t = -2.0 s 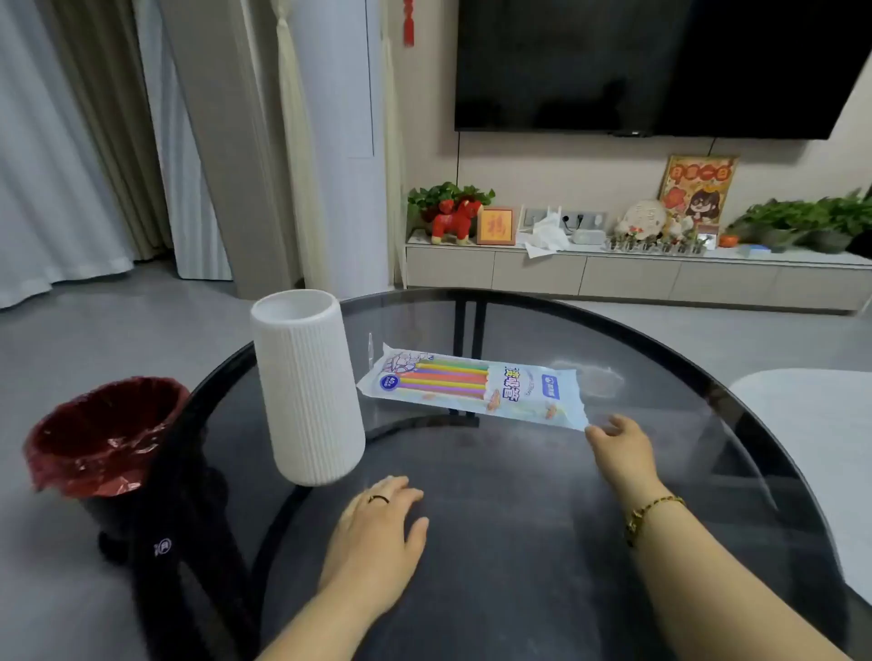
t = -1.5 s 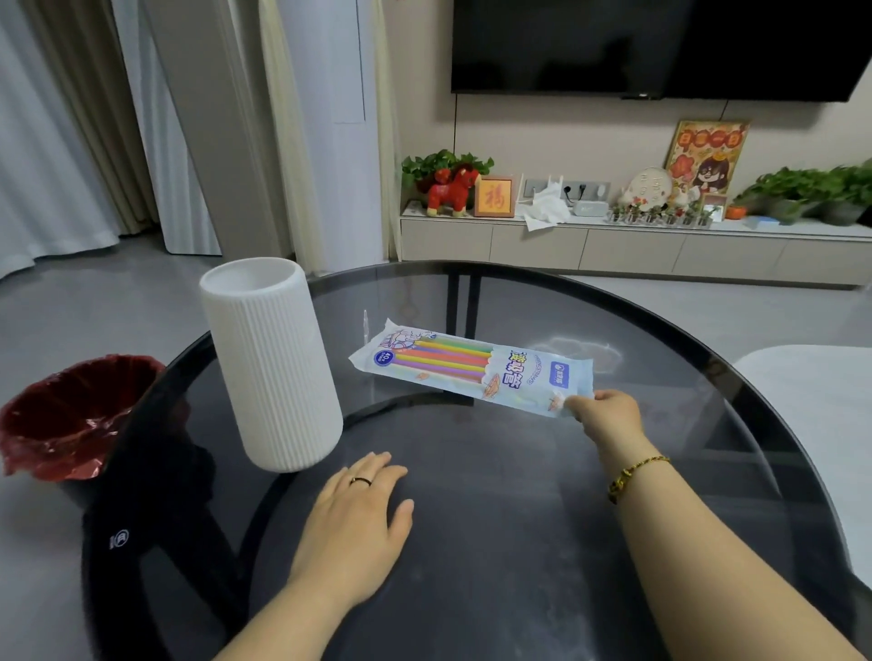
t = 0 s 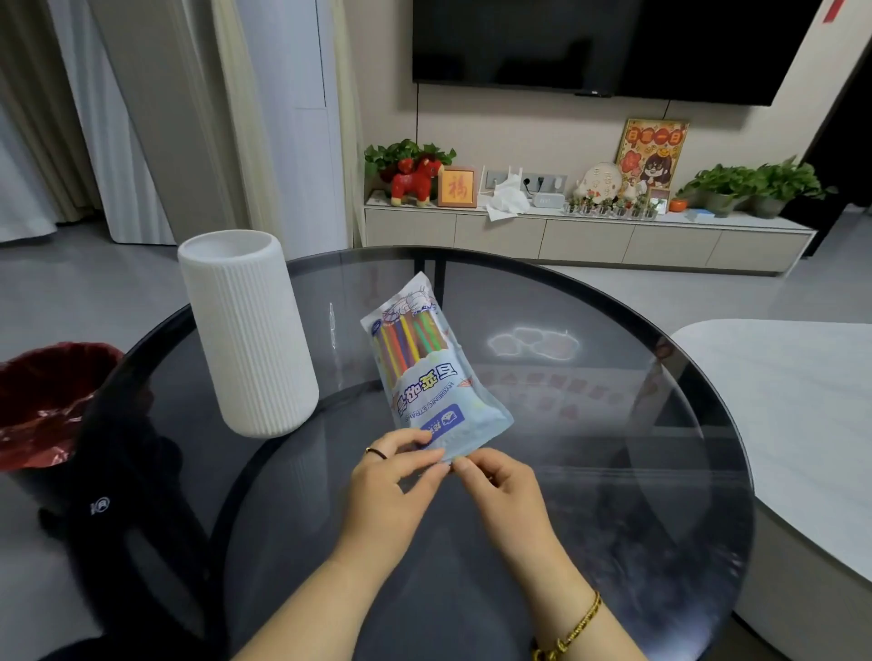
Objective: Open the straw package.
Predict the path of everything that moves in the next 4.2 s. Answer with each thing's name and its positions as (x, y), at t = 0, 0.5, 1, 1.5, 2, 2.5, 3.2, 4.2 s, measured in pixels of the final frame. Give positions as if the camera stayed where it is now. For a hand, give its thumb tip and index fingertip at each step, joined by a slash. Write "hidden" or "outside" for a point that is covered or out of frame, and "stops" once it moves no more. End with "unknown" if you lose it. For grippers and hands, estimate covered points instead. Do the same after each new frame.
plastic straw package: (428, 371) (438, 382) (435, 383) (447, 374) (455, 372) (454, 370) (449, 374) (442, 366)
left hand: (441, 457)/(441, 441) (428, 455)/(435, 460) (447, 462)/(442, 428) (429, 436)/(428, 441) (445, 453)/(446, 455) (440, 450)/(446, 442) (420, 423)/(420, 435) (436, 405)/(445, 396)
right hand: (449, 457)/(437, 468) (448, 464)/(446, 493) (482, 452)/(471, 478) (457, 441)/(454, 463) (456, 450)/(443, 462) (456, 457)/(445, 479) (448, 460)/(450, 502) (475, 444)/(472, 390)

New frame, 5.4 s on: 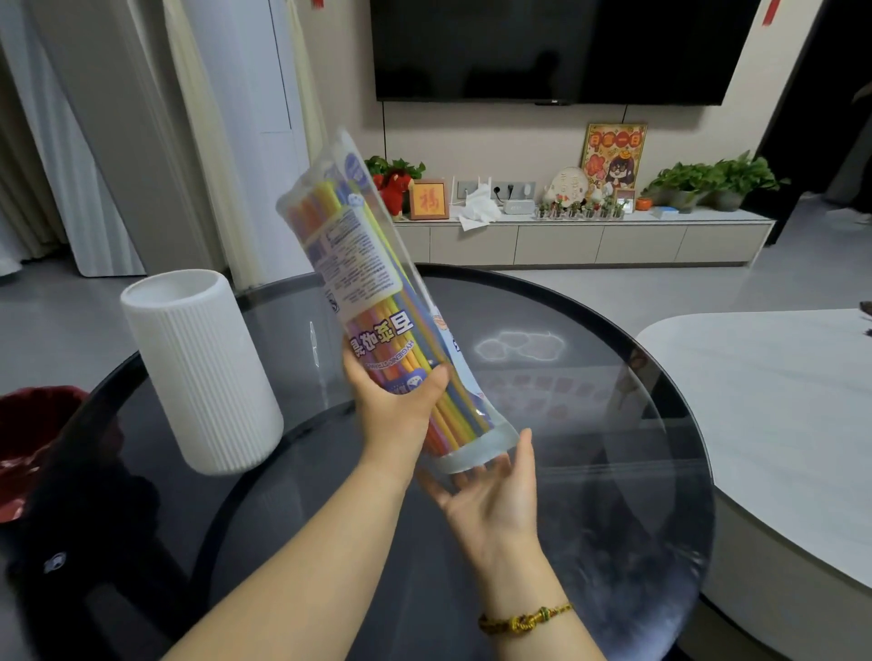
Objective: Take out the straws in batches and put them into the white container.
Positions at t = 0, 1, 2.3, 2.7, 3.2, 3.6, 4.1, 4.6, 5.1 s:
plastic straw package: (386, 307) (357, 384) (362, 401) stops
bunch of purple, blue and orange straws: hidden hidden (483, 446) (500, 464) (509, 473) (521, 468) (670, 464) (488, 453) (350, 387)
left hand: (440, 369)/(362, 329) (403, 398)/(381, 401) (430, 450)/(405, 401) (432, 452)/(407, 403) (431, 451)/(406, 403) (431, 452)/(406, 403) (431, 451)/(404, 402) (476, 491)/(473, 405) (358, 453)/(327, 499)
right hand: (514, 424)/(460, 409) (451, 429)/(443, 429) (505, 461)/(516, 478) (515, 479)/(512, 474) (502, 483)/(506, 491) (543, 504)/(550, 513) (756, 517)/(787, 529) (556, 476)/(583, 482) (332, 269)/(363, 235)

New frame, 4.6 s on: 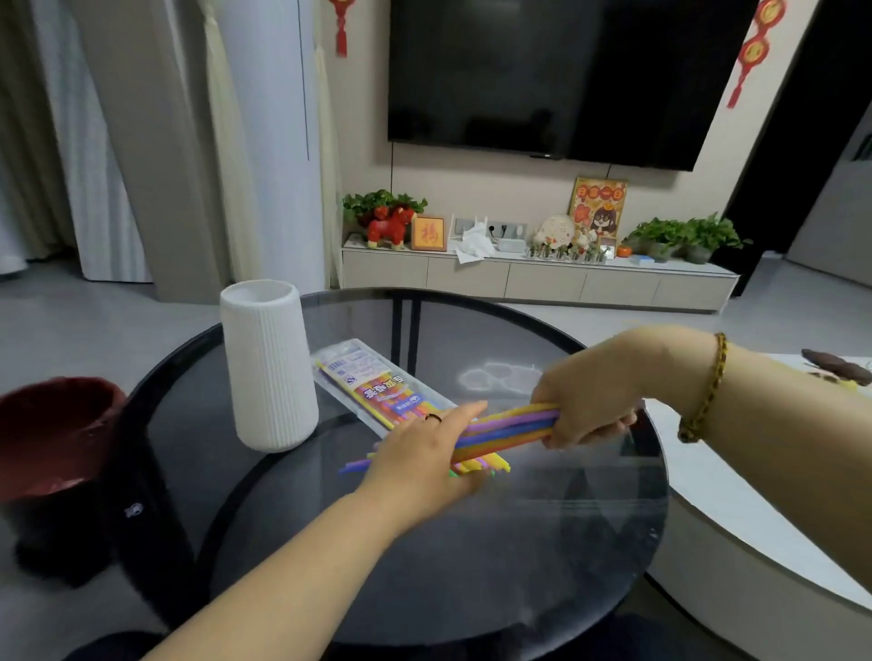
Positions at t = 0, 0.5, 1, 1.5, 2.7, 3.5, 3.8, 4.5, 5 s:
bunch of purple, blue and orange straws: (497, 429) (399, 373) (332, 394) (328, 343) (285, 278) (275, 271) stops
bunch of yellow, orange and purple straws: hidden hidden hidden hidden hidden hidden hidden (458, 434) (489, 444)
left hand: (487, 457)/(485, 396) (398, 427)/(381, 453) (363, 445)/(356, 457) (341, 421)/(336, 419) (296, 332)/(244, 281) (272, 361)/(247, 340) (398, 443)/(396, 405) (425, 458)/(413, 415) (425, 456)/(412, 416)
right hand: (547, 441)/(566, 441) (405, 287)/(416, 265) (282, 366)/(279, 373) (282, 325)/(284, 332) (246, 273)/(250, 275) (371, 297)/(379, 299) (466, 399)/(472, 397) (466, 442)/(467, 451) (501, 467)/(507, 474)

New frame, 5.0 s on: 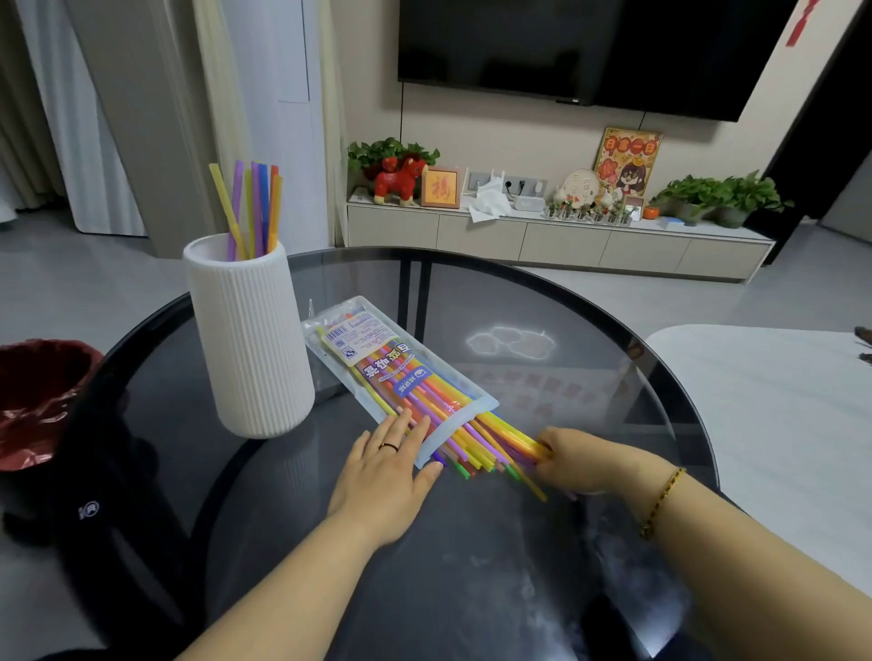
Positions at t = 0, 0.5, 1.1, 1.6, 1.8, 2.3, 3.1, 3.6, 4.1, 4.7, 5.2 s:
bunch of yellow, orange and purple straws: (514, 439) (507, 435) (594, 450) (590, 405) (555, 409) (451, 383) (366, 386) (380, 353) (376, 316) (382, 14) (234, 156)
left hand: (437, 452)/(423, 402) (438, 453)/(423, 403) (438, 453)/(423, 404) (405, 422)/(408, 376) (470, 431)/(461, 364) (437, 415)/(442, 436) (398, 457)/(395, 473) (393, 450)/(389, 473) (376, 424)/(371, 450) (230, 297)/(175, 232) (284, 284)/(241, 239)
right hand: (528, 466)/(533, 475) (501, 456)/(511, 456) (628, 481)/(639, 496) (660, 408)/(668, 418) (607, 381)/(610, 405) (514, 324)/(491, 250) (303, 360)/(308, 381) (319, 363)/(315, 381) (309, 308)/(311, 318) outside (195, 164)/(181, 166)

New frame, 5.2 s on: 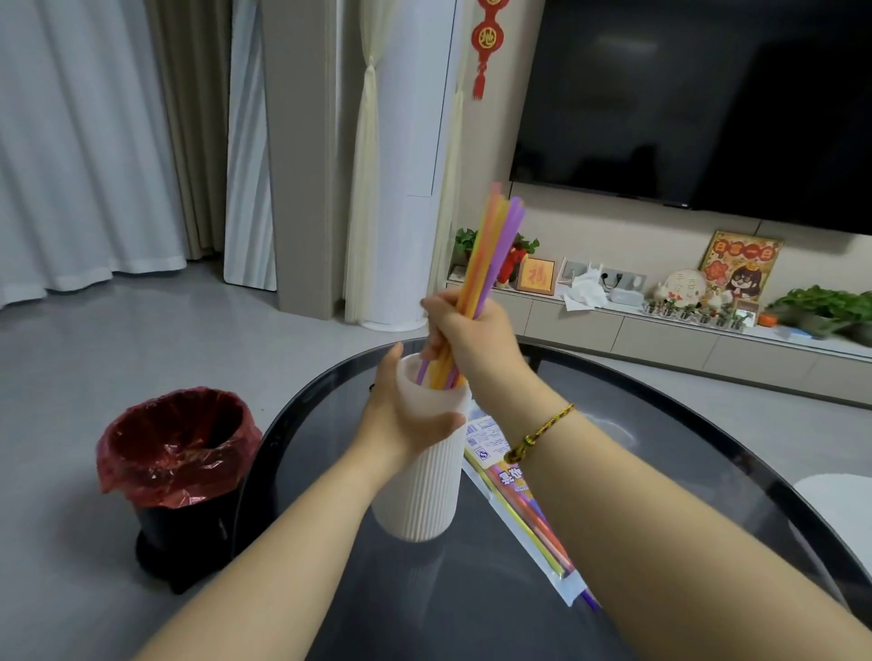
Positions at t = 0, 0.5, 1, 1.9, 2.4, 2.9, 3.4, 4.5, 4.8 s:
bunch of yellow, orange and purple straws: (466, 311) (433, 349) (418, 347) stops
bunch of pink, teal, purple and yellow straws: hidden hidden hidden (625, 588) (615, 564) (669, 582) (771, 606) (621, 568) (477, 615)
single green straw: (689, 647) (689, 647) (689, 647) (689, 647) (612, 546) (687, 583) outside (858, 594) (665, 620)
left hand: (466, 406)/(433, 359) (462, 408)/(433, 351) (478, 426)/(417, 366) (581, 602)/(577, 541) (577, 598)/(569, 538) (578, 599)/(567, 538) (577, 594)/(566, 533) (681, 607)/(622, 507) (508, 620)/(508, 553)
right hand: (425, 307)/(426, 316) (401, 337)/(403, 336) (458, 291)/(459, 260) (641, 616)/(640, 570) (632, 587)/(634, 570) (714, 622)/(705, 614) (842, 645)/(825, 639) (744, 588)/(728, 569) (589, 636)/(581, 616)

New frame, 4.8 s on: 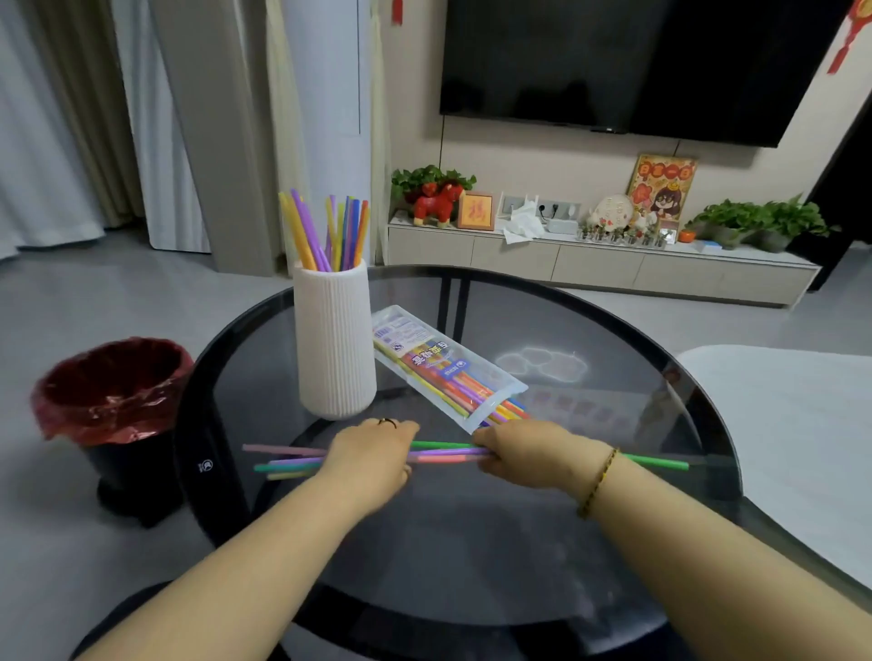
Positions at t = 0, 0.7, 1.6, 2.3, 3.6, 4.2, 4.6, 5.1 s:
bunch of pink, teal, purple and yellow straws: (388, 457) (310, 455) (364, 398) (385, 392) (414, 386) (426, 380) (425, 376) (424, 343)
single green straw: (552, 452) (512, 472) (519, 439) (517, 308) (444, 350) (436, 355) (433, 353) (430, 328)
left hand: (412, 454)/(414, 410) (343, 452)/(339, 442) (393, 428)/(378, 429) (429, 396)/(430, 418) (462, 399)/(459, 402) (464, 407)/(460, 407) (463, 408)/(461, 412) (445, 409)/(433, 424)
right hand: (476, 455)/(474, 447) (451, 479)/(458, 457) (474, 426)/(464, 421) (528, 290)/(519, 284) (397, 329)/(386, 322) (391, 314)/(391, 315) (390, 318)/(395, 327) (381, 325)/(392, 331)

